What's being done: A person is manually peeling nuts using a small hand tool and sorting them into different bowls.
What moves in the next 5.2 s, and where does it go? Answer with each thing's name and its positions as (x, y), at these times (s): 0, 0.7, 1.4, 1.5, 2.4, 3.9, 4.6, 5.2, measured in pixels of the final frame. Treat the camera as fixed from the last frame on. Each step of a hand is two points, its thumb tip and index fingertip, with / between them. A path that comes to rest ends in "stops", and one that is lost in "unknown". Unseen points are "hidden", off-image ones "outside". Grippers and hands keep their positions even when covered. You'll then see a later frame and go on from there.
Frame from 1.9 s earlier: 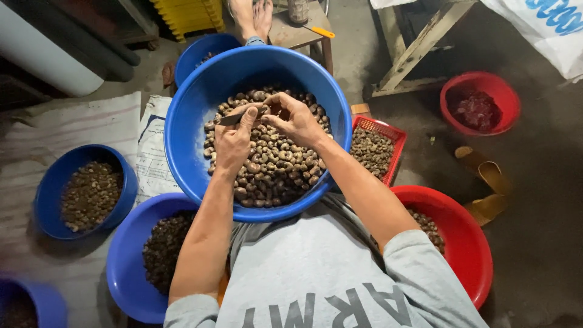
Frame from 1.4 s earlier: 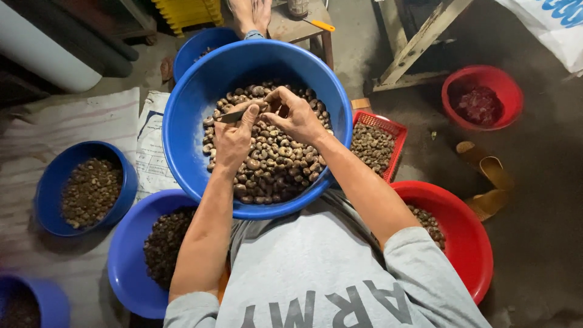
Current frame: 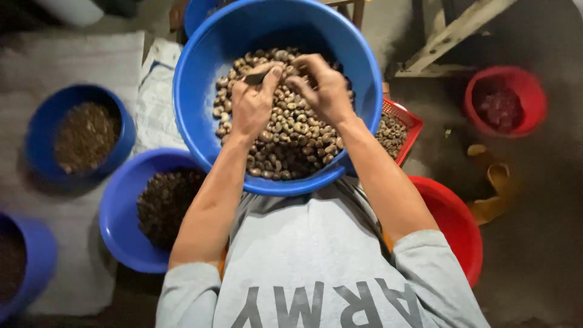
small dark peeling knife: (256, 78) (258, 84) (260, 82) (258, 80) (254, 82) (242, 77) (250, 80) (247, 78)
left hand: (277, 73)/(281, 65) (272, 81)/(276, 74) (275, 80)/(277, 70) (273, 76)/(277, 66) (271, 70)/(274, 65) (267, 64)/(271, 62) (271, 69)/(277, 66) (272, 69)/(276, 66)
right hand: (290, 82)/(294, 64) (390, 189)/(398, 188) (407, 123)/(409, 115) (381, 100)/(383, 86) (282, 90)/(286, 79) (277, 80)/(276, 68) (282, 82)/(282, 70) (281, 80)/(278, 66)

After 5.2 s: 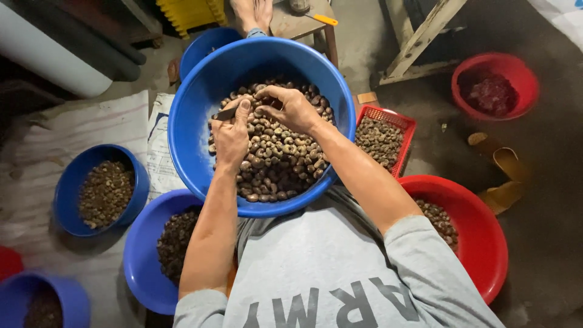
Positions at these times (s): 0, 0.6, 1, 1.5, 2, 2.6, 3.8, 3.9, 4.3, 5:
small dark peeling knife: (226, 114) (226, 115) (230, 115) (226, 116) (226, 120) (225, 117) (245, 124) (245, 122) (245, 120) (250, 118)
left hand: (245, 102)/(251, 98) (247, 102)/(252, 99) (247, 103)/(253, 97) (244, 102)/(252, 95) (245, 105)/(253, 97) (243, 105)/(253, 99) (256, 116)/(254, 108) (253, 116)/(254, 115) (253, 115)/(254, 113) (253, 116)/(255, 110)
right hand: (259, 109)/(254, 97) (260, 110)/(255, 98) (260, 108)/(251, 94) (263, 101)/(253, 96) (260, 106)/(253, 100) (258, 106)/(255, 99) (409, 172)/(411, 175) (424, 204)/(428, 205) (414, 146)/(417, 141) (300, 123)/(295, 117)

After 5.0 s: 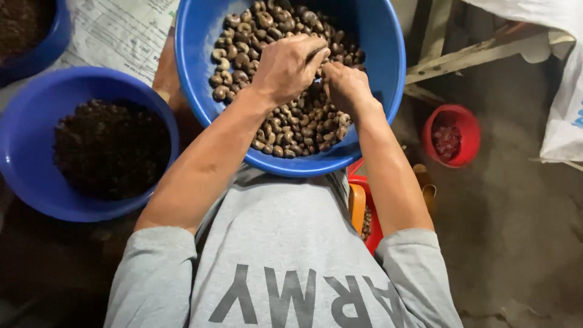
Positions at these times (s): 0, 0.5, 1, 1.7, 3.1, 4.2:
small dark peeling knife: (315, 53) (311, 50) (306, 39) (304, 47) stops
left hand: (323, 53)/(327, 47) (336, 42)/(339, 33) (333, 38)/(343, 35) (336, 52)/(342, 43) (335, 52)/(339, 42) (329, 39)/(337, 36)
right hand: (329, 84)/(329, 74) (330, 46)/(322, 37) (336, 48)/(333, 42) (343, 54)/(338, 44) (341, 53)/(334, 47) (333, 56)/(331, 41)

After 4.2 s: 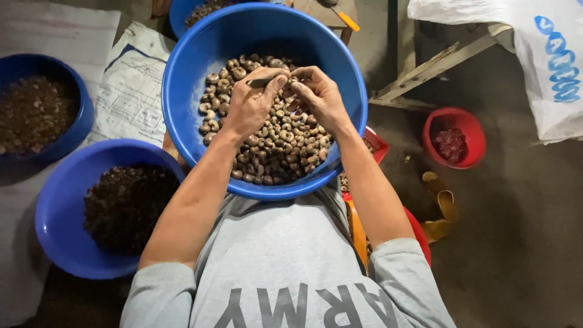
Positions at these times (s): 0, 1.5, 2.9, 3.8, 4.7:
small dark peeling knife: (261, 82) (256, 77) (271, 96) (273, 96) (261, 83)
left hand: (280, 73)/(289, 69) (277, 72)/(285, 69) (283, 94)/(285, 89) (289, 96)/(292, 91) (288, 76)/(293, 74)
right hand: (296, 85)/(293, 73) (290, 84)/(288, 76) (366, 208)/(369, 214) (296, 110)/(295, 107) (284, 89)/(286, 73)

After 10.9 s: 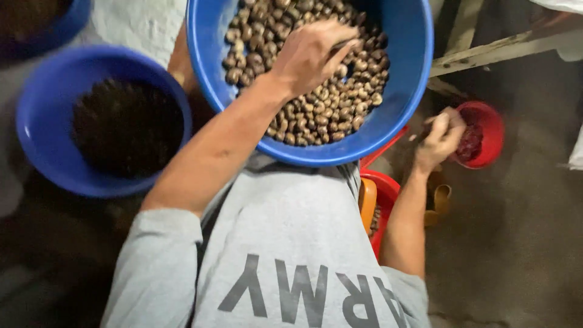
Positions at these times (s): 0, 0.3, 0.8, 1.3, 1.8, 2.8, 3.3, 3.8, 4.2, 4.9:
small dark peeling knife: (339, 46) (339, 42) (340, 44) (344, 44) (353, 40) (329, 21) (329, 18) (331, 21) (330, 23) (328, 18)
brown cashew nut: hidden hidden hidden hidden (364, 51) (357, 29) (354, 33) (353, 35) (348, 39) (346, 36)
left hand: (352, 45)/(354, 38) (346, 42)/(346, 41) (349, 43)/(350, 40) (348, 44)/(344, 45) (358, 41)/(362, 35) (359, 28)/(364, 19) (359, 27)/(361, 22) (359, 30)/(362, 23) (353, 33)/(360, 26) (353, 22)/(358, 20)
right hand: (445, 118)/(446, 110) (385, 182)/(387, 187) (448, 123)/(456, 114) (347, 71)/(358, 63) (346, 60)/(355, 52) (352, 41)/(354, 15) (345, 47)/(353, 21) (346, 46)/(354, 23) (341, 48)/(351, 25) (339, 49)/(349, 27)

